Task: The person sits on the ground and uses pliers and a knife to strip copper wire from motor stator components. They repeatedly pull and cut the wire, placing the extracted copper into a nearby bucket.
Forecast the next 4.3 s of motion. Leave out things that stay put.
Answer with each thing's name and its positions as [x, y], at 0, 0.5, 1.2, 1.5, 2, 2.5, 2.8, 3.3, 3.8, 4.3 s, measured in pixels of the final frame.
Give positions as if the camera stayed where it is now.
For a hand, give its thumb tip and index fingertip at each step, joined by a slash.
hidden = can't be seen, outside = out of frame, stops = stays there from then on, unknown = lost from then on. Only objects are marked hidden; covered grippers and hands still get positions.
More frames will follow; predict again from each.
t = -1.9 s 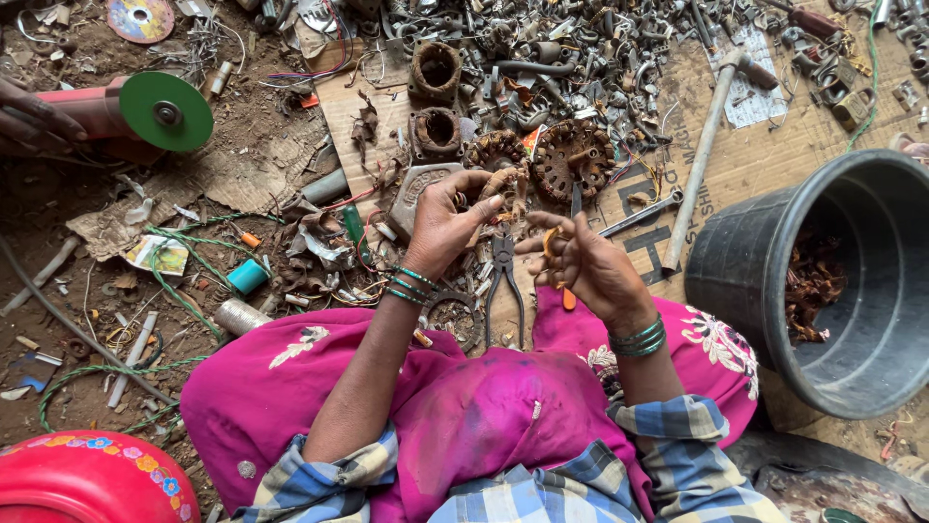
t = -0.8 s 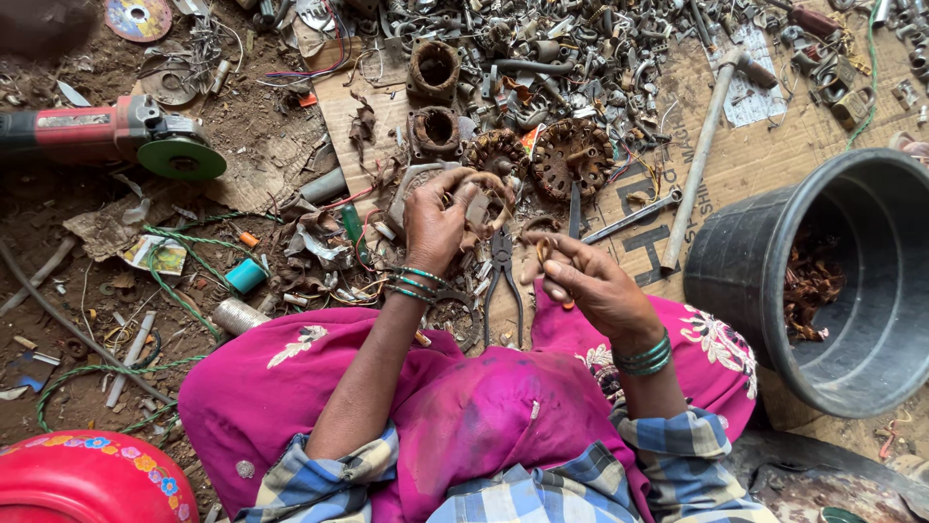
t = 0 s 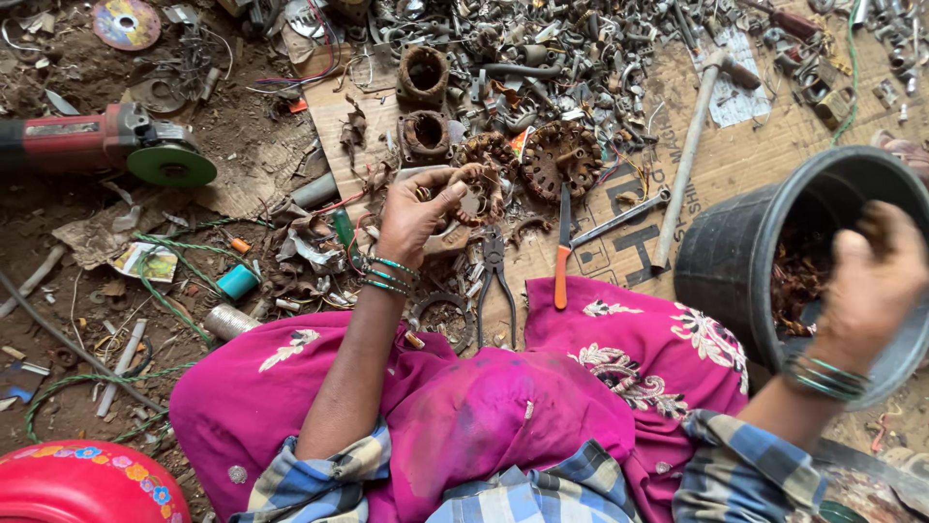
ring-shaped copper wire coil: [472, 195] [479, 201] [491, 212] [472, 201] [441, 158] [459, 184] [468, 204] [491, 231] [529, 217] [480, 178]
small copper wire bundle: hidden hidden [526, 230] [500, 257] [892, 269] hidden hidden hidden hidden hidden
left hand: [460, 186]/[459, 170] [470, 192]/[472, 178] [482, 197]/[489, 188] [444, 182]/[444, 179] [417, 163]/[419, 154] [454, 179]/[455, 164] [467, 193]/[473, 181] [483, 207]/[497, 206] [503, 224]/[499, 201] [469, 193]/[468, 172]
right hand: [835, 234]/[860, 199] [525, 231]/[523, 197] [539, 217]/[524, 222] [506, 264]/[493, 263] [875, 246]/[857, 248] [796, 242]/[812, 223] [594, 198]/[589, 188] [501, 233]/[490, 224] [553, 206]/[539, 203] [560, 214]/[550, 217]

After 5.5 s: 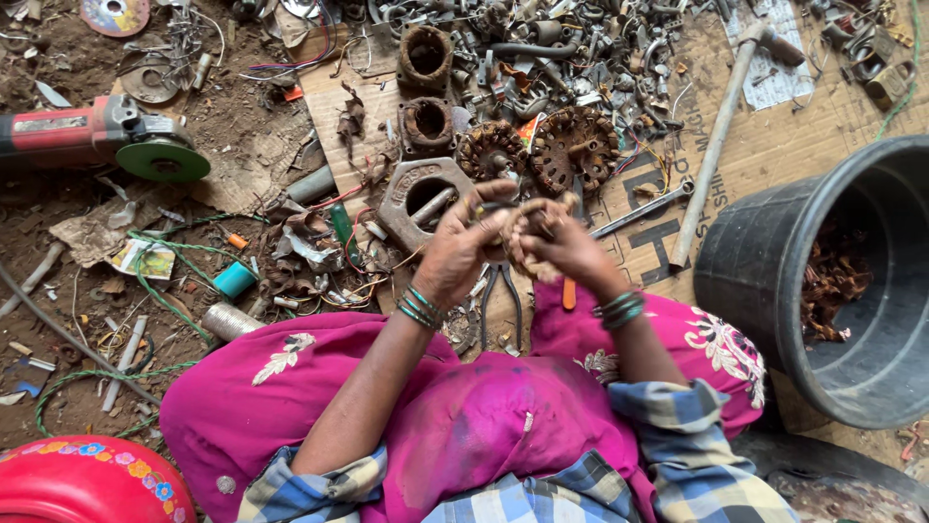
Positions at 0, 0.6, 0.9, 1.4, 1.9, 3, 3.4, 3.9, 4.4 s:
ring-shaped copper wire coil: [534, 237] [502, 175] [532, 204] [522, 221] [523, 197] [494, 207] [517, 241] [528, 229] [527, 221]
left hand: [504, 213]/[513, 187] [506, 223]/[498, 164] [505, 227]/[511, 165] [499, 234]/[500, 196] [502, 223]/[507, 196] [499, 211]/[497, 194] [516, 223]/[526, 221] [526, 230]/[520, 225] [508, 210]/[518, 209]
right hand: [523, 241]/[518, 239] [538, 219]/[533, 196] [533, 224]/[525, 203] [541, 251]/[530, 228] [531, 231]/[534, 207] [511, 246]/[513, 222] [539, 212]/[526, 199] [551, 210]/[532, 214] [554, 221]/[537, 202]

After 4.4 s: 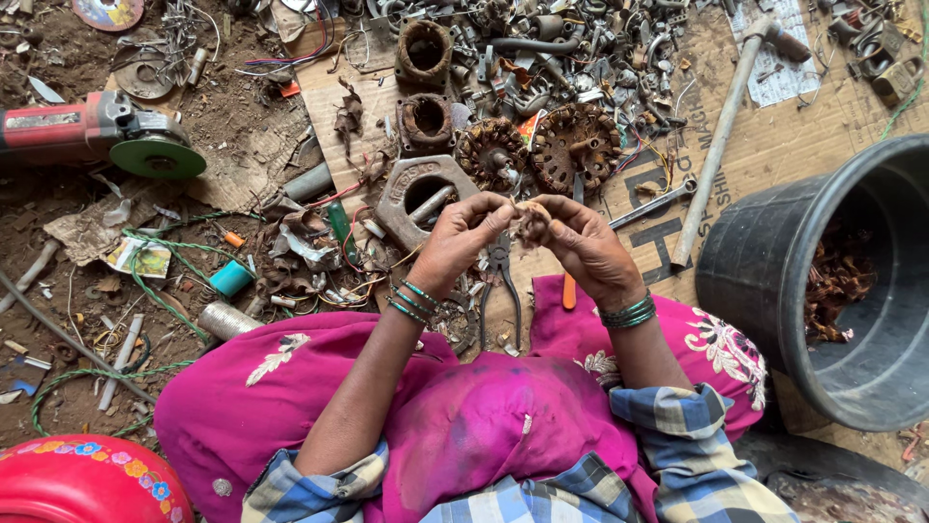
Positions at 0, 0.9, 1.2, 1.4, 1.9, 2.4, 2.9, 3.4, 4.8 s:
ring-shaped copper wire coil: [528, 222] [515, 218] [519, 230] [518, 230] [530, 234] [546, 222] [524, 221] [524, 221] [507, 238]
left hand: [510, 210]/[520, 210] [497, 199]/[498, 192] [516, 216]/[518, 197] [509, 207]/[513, 199] [521, 222]/[521, 218] [529, 229]/[527, 220] [509, 221]/[507, 227] [509, 222]/[512, 230] [489, 214]/[490, 205]
right hand: [556, 222]/[539, 203] [546, 225]/[519, 212] [553, 220]/[523, 218] [558, 220]/[526, 209] [520, 238]/[534, 201] [550, 216]/[531, 206] [529, 221]/[537, 197] [537, 226]/[535, 197] [518, 232]/[502, 219]

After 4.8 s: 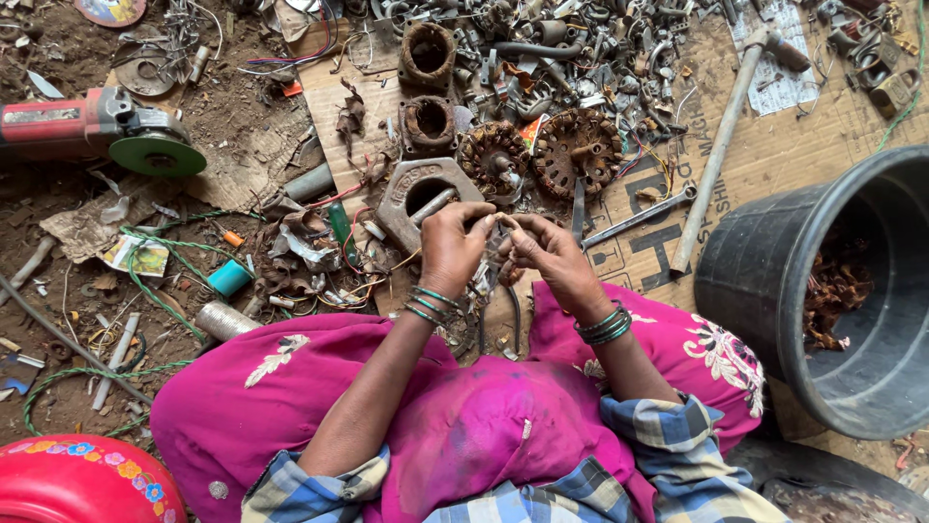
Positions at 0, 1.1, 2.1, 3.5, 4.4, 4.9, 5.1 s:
orange-handled knife: [576, 230] [576, 230] [576, 230] [574, 276] [516, 242] [535, 253] [541, 244]
ring-shaped copper wire coil: [507, 241] [525, 251] [518, 212] [472, 201] [494, 217] [511, 225] [485, 210]
left hand: [489, 217]/[490, 207] [492, 216]/[492, 218] [507, 216]/[501, 203] [476, 201]/[473, 184] [494, 225]/[488, 199] [500, 220]/[506, 209] [483, 207]/[487, 196]
right hand: [517, 235]/[502, 221] [527, 230]/[514, 218] [535, 219]/[527, 208] [584, 227]/[599, 223] [532, 223]/[524, 230] [541, 225]/[524, 217] [554, 225]/[540, 203]

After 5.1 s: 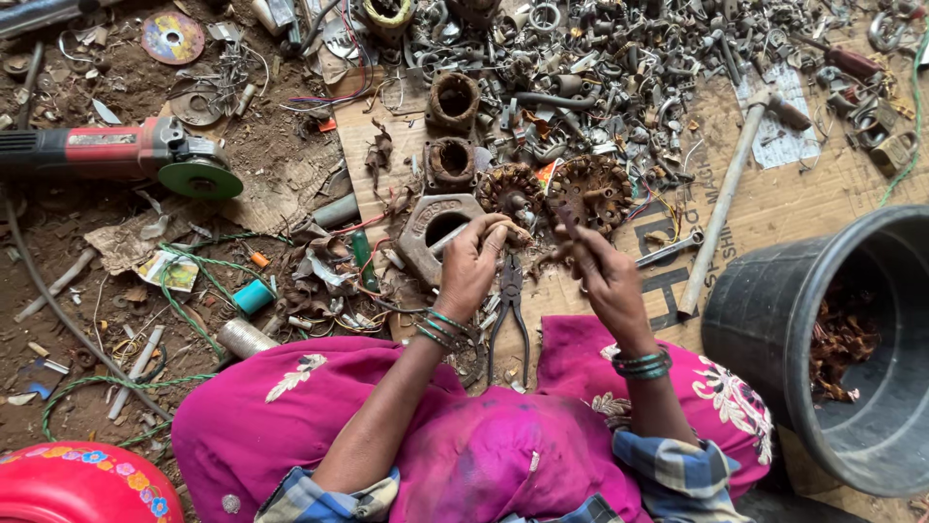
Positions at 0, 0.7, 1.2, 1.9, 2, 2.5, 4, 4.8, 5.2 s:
orange-handled knife: [576, 254] [587, 265] [593, 270] [615, 275] [666, 241] [574, 279] [590, 257] [569, 269] [575, 282]
ring-shaped copper wire coil: [507, 232] [489, 222] [489, 227] [513, 245] [551, 289] [546, 263] [531, 255] [503, 253] [534, 280]
left hand: [505, 229]/[509, 219] [480, 216]/[491, 215] [484, 218]/[493, 216] [515, 244]/[524, 241] [542, 271]/[545, 264] [540, 253]/[546, 245] [516, 234]/[506, 261] [515, 266]/[520, 254] [531, 284]/[525, 276]
right hand: [573, 248]/[560, 227] [574, 266]/[554, 233] [565, 265]/[547, 235] [601, 248]/[595, 216] [643, 219]/[650, 193] [566, 250]/[548, 267] [552, 258]/[537, 256] [537, 267]/[539, 259] [542, 294]/[548, 302]

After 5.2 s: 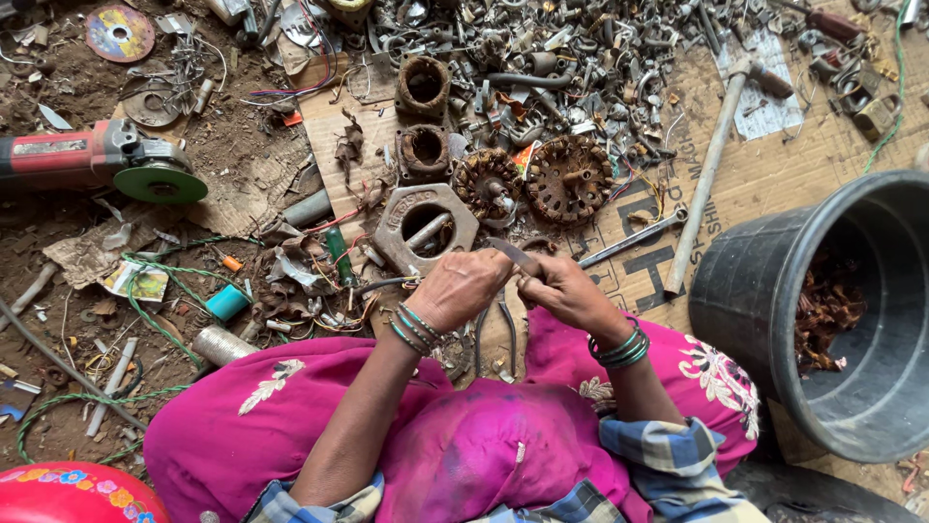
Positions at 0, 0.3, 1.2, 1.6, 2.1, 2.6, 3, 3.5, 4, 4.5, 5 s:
orange-handled knife: [540, 270] [541, 281] [527, 270] [523, 278] [523, 279] [509, 269] [504, 267] [504, 263] [508, 262] stops
ring-shaped copper wire coil: [511, 267] [511, 278] [460, 230] [459, 238] [460, 235] [462, 229] [465, 225] [466, 222] [470, 225] [479, 245] [483, 244]
left hand: [508, 272]/[501, 263] [512, 287]/[493, 285] [446, 228]/[438, 239] [454, 235]/[445, 244] [447, 238]/[442, 245] [446, 234]/[441, 238] [455, 230]/[446, 239] [455, 229]/[452, 232] [452, 227]/[454, 229] [470, 252]/[471, 255] [482, 264]/[484, 266]
right hand: [520, 281]/[526, 289] [523, 294]/[529, 306] [512, 260]/[511, 253] [505, 265]/[503, 255] [509, 266]/[505, 251] [496, 263]/[491, 262] [502, 263]/[491, 266] [503, 258]/[494, 264] [503, 259]/[506, 274] [496, 256]/[501, 235] [500, 256]/[506, 252]

